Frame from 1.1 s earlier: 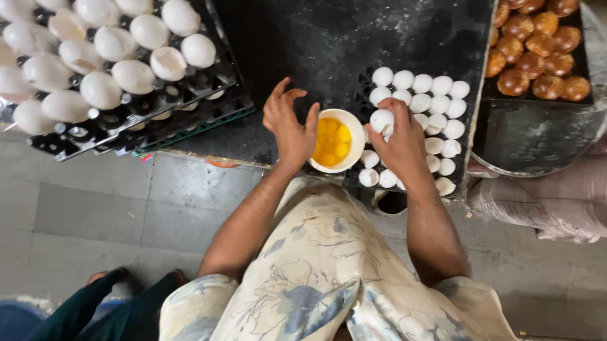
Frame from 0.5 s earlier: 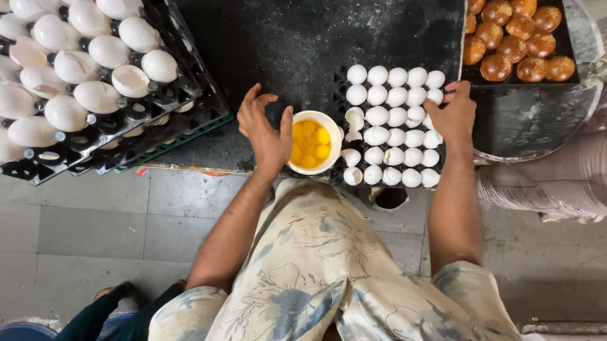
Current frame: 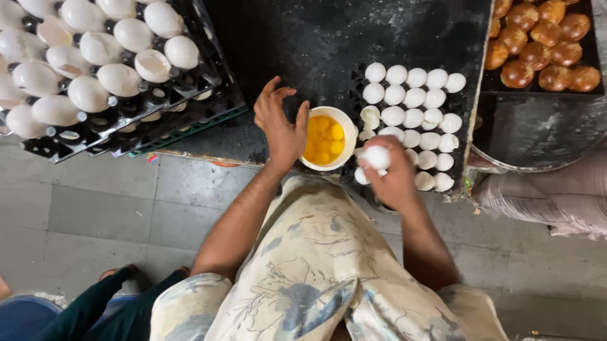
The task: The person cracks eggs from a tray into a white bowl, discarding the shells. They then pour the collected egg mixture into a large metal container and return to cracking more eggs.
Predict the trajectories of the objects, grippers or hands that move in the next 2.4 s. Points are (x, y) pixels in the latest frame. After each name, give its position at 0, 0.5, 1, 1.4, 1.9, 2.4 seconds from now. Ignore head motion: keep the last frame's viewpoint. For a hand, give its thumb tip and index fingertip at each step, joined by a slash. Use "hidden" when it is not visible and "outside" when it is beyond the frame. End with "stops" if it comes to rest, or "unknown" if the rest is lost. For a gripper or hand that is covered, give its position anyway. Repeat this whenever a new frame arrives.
white egg: (376, 157) (341, 158) (331, 140) (339, 135) (455, 102) hidden
right hand: (365, 161)/(372, 147) (334, 162)/(341, 141) (322, 143)/(336, 123) (333, 140)/(346, 117) (435, 100)/(452, 90) (439, 110)/(455, 91)

